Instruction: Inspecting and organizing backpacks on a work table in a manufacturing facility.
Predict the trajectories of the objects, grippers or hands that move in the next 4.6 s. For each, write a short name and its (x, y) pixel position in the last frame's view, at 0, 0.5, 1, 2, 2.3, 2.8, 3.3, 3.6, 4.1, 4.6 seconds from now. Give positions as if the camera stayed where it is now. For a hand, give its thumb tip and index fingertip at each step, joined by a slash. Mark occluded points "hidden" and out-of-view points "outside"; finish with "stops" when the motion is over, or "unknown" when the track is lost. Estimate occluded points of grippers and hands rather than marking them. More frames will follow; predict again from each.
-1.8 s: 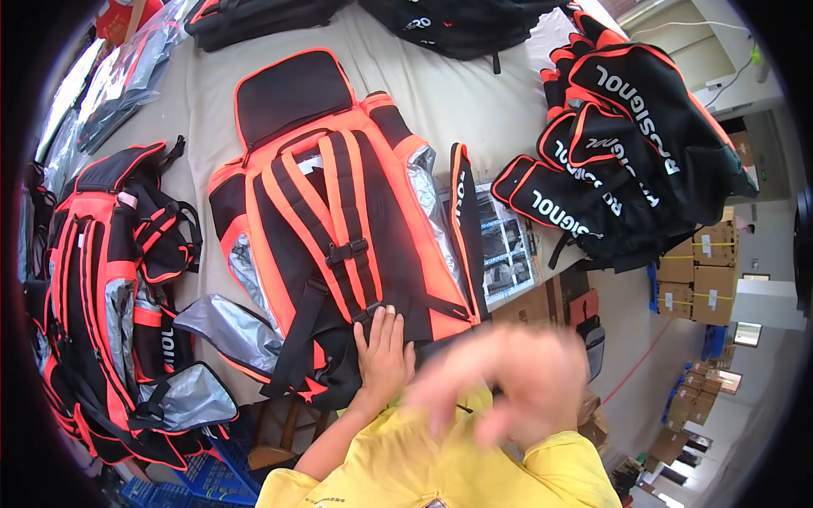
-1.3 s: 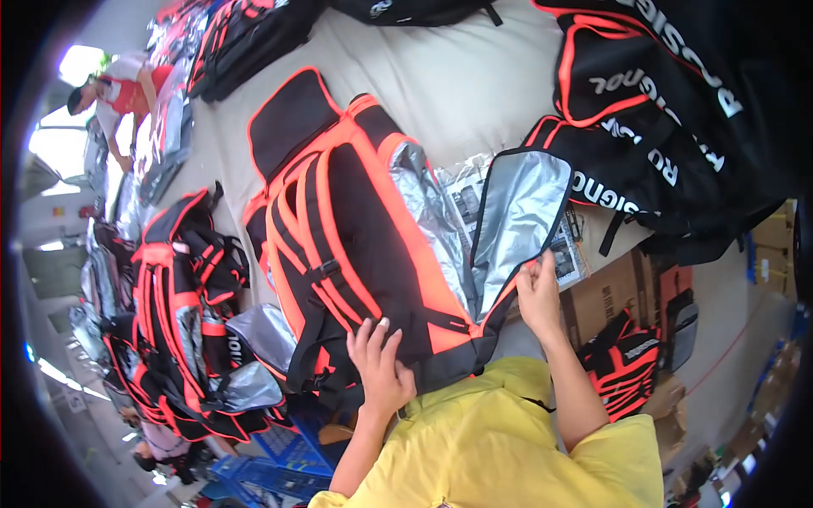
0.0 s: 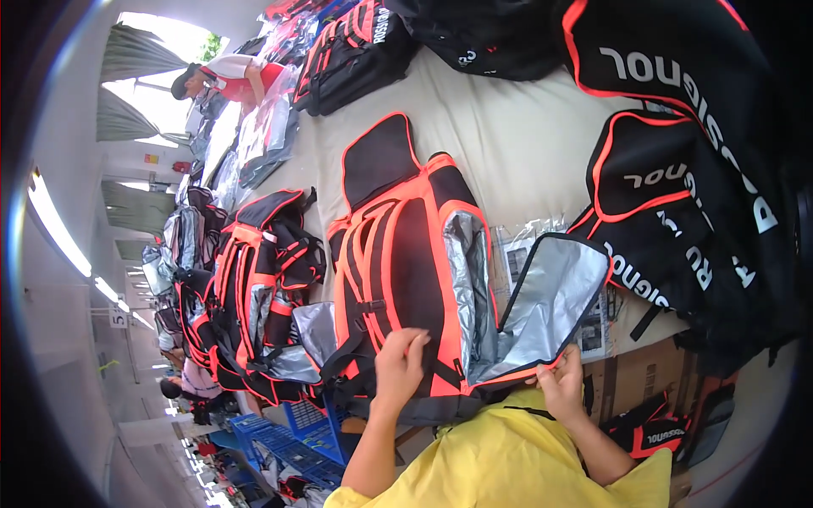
orange and black Rossignol backpack: (406, 292) (415, 287) (417, 307) (408, 288) (402, 284) (405, 293) (366, 309) (275, 310) (385, 287) (392, 289)
left hand: (421, 339)/(422, 333) (426, 394)/(408, 366) (403, 410)/(395, 381) (379, 348)/(372, 334) (377, 351)/(370, 336) (378, 366)/(372, 352) (277, 364)/(267, 350) (333, 408)/(343, 395) (340, 389)/(345, 387) (344, 375)/(360, 374)
right hand: (539, 368)/(549, 352) (486, 329)/(500, 300) (471, 391)/(494, 372) (473, 337)/(492, 319) (464, 346)/(480, 324) (504, 363)/(527, 350) (413, 371)/(406, 333) (212, 393)/(196, 340) (462, 358)/(446, 345) (488, 368)/(521, 344)

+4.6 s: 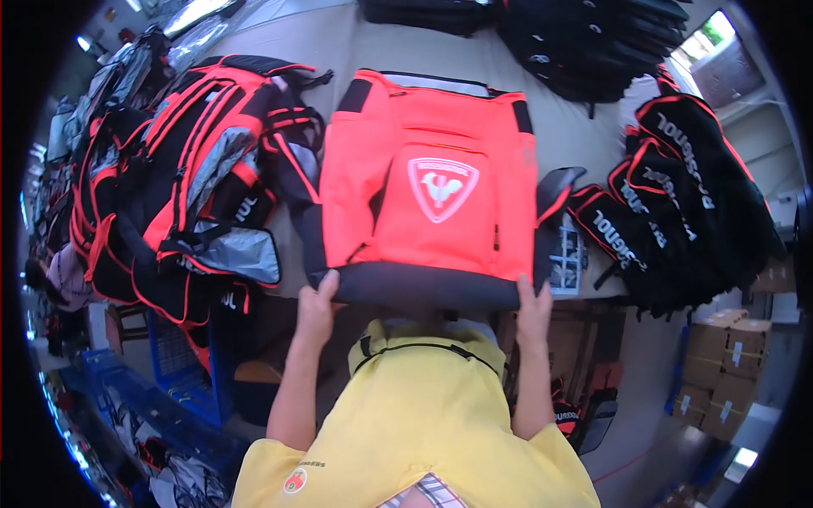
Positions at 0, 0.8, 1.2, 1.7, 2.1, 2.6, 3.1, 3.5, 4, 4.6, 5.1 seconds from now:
orange and black Rossignol backpack: (429, 184) (441, 192) (445, 205) (446, 189) (446, 197) (447, 203) (447, 203) (447, 203) (444, 207) stops
small thread snips: hidden hidden hidden hidden (585, 262) (575, 290) (485, 307) (475, 306) (470, 300) stops
left hand: (332, 272)/(344, 278) (371, 297)/(376, 291) (376, 289)/(383, 299) (373, 287)/(376, 306) (369, 298)/(348, 300) (447, 310)/(443, 282) (449, 319)/(446, 289) (450, 319)/(448, 289) (450, 319)/(447, 291) (449, 318)/(446, 293) (447, 311)/(445, 290)
right hand: (523, 276)/(533, 268) (444, 313)/(439, 264) (470, 345)/(466, 322) (519, 254)/(514, 240) (582, 262)/(588, 256) (582, 283)/(580, 282) (479, 313)/(481, 306) (466, 307)/(481, 298) (463, 301)/(475, 293) stops

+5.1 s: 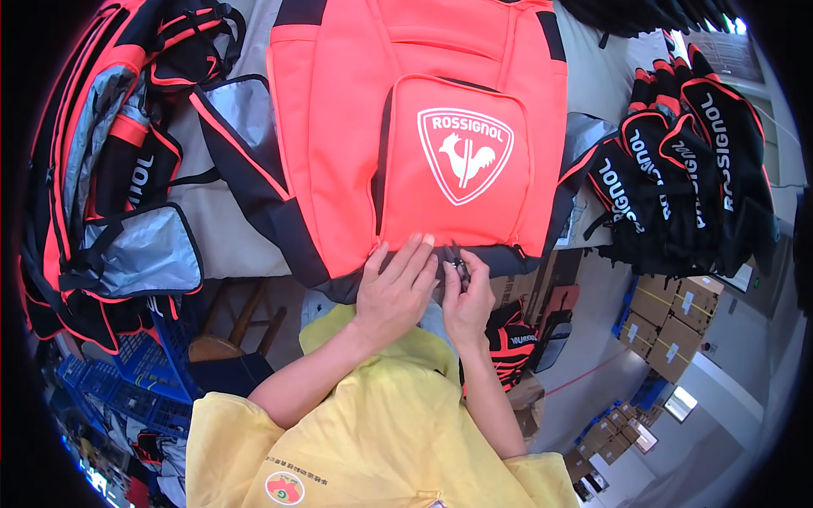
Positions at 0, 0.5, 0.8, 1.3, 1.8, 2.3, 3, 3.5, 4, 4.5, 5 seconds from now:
orange and black Rossignol backpack: (423, 142) (429, 136) (430, 130) (436, 130) (437, 131) (435, 131) (434, 131) (434, 131) (426, 132) (448, 129) (516, 152)
small thread snips: (459, 264) (470, 283) (467, 281) (464, 275) (462, 272) (460, 268) (464, 266) (472, 270) (454, 254) (546, 322) (578, 219)
left hand: (432, 286)/(429, 259) (438, 254)/(445, 236) (438, 246)/(441, 241) (434, 250)/(437, 245) (431, 246)/(433, 238) (432, 242)/(434, 234) (431, 248)/(433, 239) (436, 244)/(439, 235) (437, 248)/(440, 239) (429, 232)/(434, 228) (342, 325)/(344, 321)
right hand: (450, 267)/(466, 254) (460, 283)/(477, 269) (458, 282)/(474, 270) (456, 280)/(469, 269) (457, 270)/(466, 267) (455, 268)/(466, 264) (458, 268)/(469, 265) (463, 267)/(475, 262) (451, 261)/(464, 264) (546, 319)/(546, 311) (582, 215)/(581, 212)

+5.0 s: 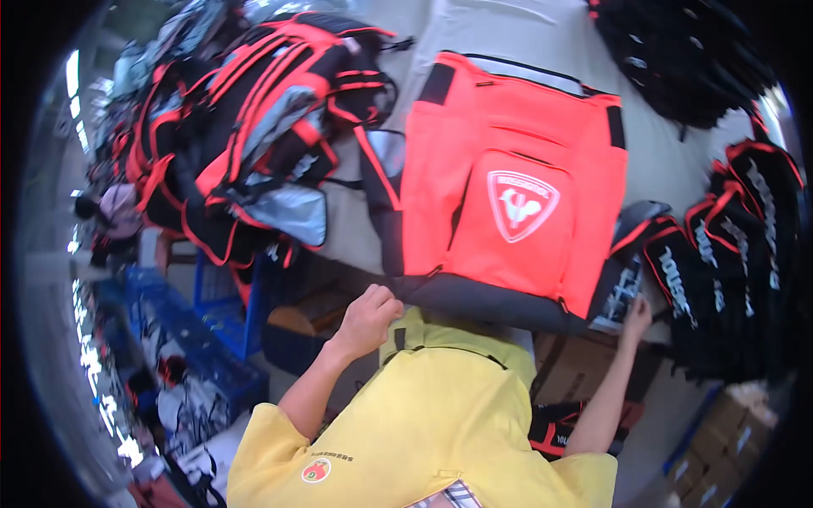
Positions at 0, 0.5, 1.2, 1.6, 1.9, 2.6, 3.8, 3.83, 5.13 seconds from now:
orange and black Rossignol backpack: (511, 193) (511, 193) (488, 177) (493, 160) (501, 142) (488, 150) (464, 152) (464, 153) (490, 147)
left hand: (393, 316)/(396, 312) (363, 364)/(356, 368) (436, 161)/(424, 134) (441, 172)/(430, 142) (427, 166)/(418, 140) (437, 168)/(426, 141) (412, 146)/(414, 119) (413, 146)/(415, 119) (491, 131)/(498, 107)
right hand: (638, 295)/(639, 294) (619, 205)/(629, 188) (528, 208)/(547, 189) (490, 132)/(498, 111) (482, 119)/(482, 116) (515, 104)/(521, 93) (476, 199)/(455, 183) (477, 200)/(455, 183) (468, 195)/(457, 180)

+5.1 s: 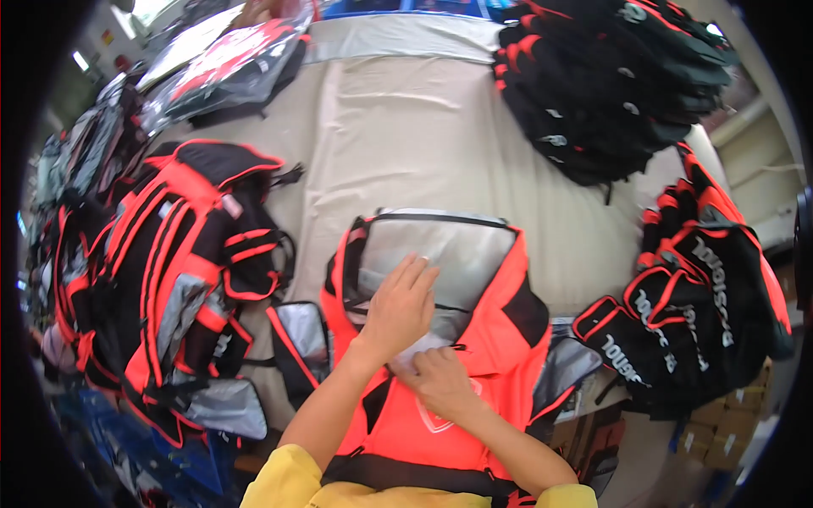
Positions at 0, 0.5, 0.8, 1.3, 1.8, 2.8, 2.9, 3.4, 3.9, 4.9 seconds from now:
orange and black Rossignol backpack: (432, 368) (436, 366) (432, 363) (442, 365) (451, 356) (463, 395) (458, 390) (459, 390) (448, 387) (451, 385)
small thread snips: hidden hidden hidden hidden (575, 361) (501, 310) (499, 310) (499, 337) (516, 354) (510, 343)
left hand: (426, 300)/(431, 271) (440, 329)/(444, 307) (438, 322)/(442, 300) (499, 282)/(484, 265) (477, 247)/(458, 236) (478, 320)/(475, 315) (482, 323)/(476, 316) (476, 311)/(472, 318) (494, 321)/(487, 327) (493, 311)/(489, 327)
right hand: (412, 377)/(398, 363) (499, 291)/(530, 266) (518, 328)/(530, 304) (536, 346)/(540, 332) (562, 365)/(571, 368) (505, 324)/(492, 313) (505, 328)/(495, 313) (491, 348)/(519, 327) (506, 364)/(524, 357) (504, 355)/(520, 344)

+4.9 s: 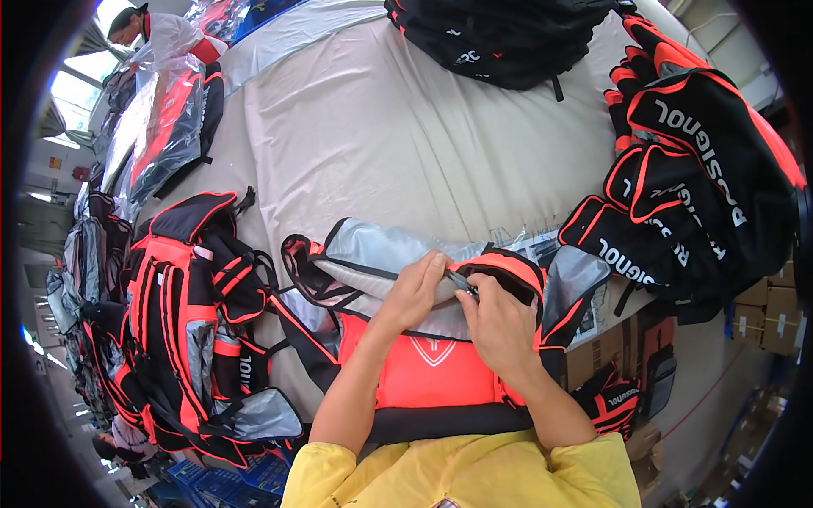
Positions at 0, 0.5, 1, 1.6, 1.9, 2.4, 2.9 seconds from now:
orange and black Rossignol backpack: (432, 338) (432, 337) (431, 338) (447, 316) (432, 311) (432, 311) (441, 307)
small thread snips: (464, 283) (473, 281) (630, 288) (606, 299) hidden hidden hidden
left hand: (439, 255)/(448, 271) (441, 255)/(447, 268) (429, 243)/(436, 254) (341, 215)/(328, 195) (395, 370)/(372, 348) (401, 371)/(382, 353) (374, 389)/(352, 379)
right hand: (462, 297)/(476, 281) (467, 292)/(481, 280) (630, 298)/(635, 285) (602, 305)/(605, 298) (543, 482)/(533, 489) unknown

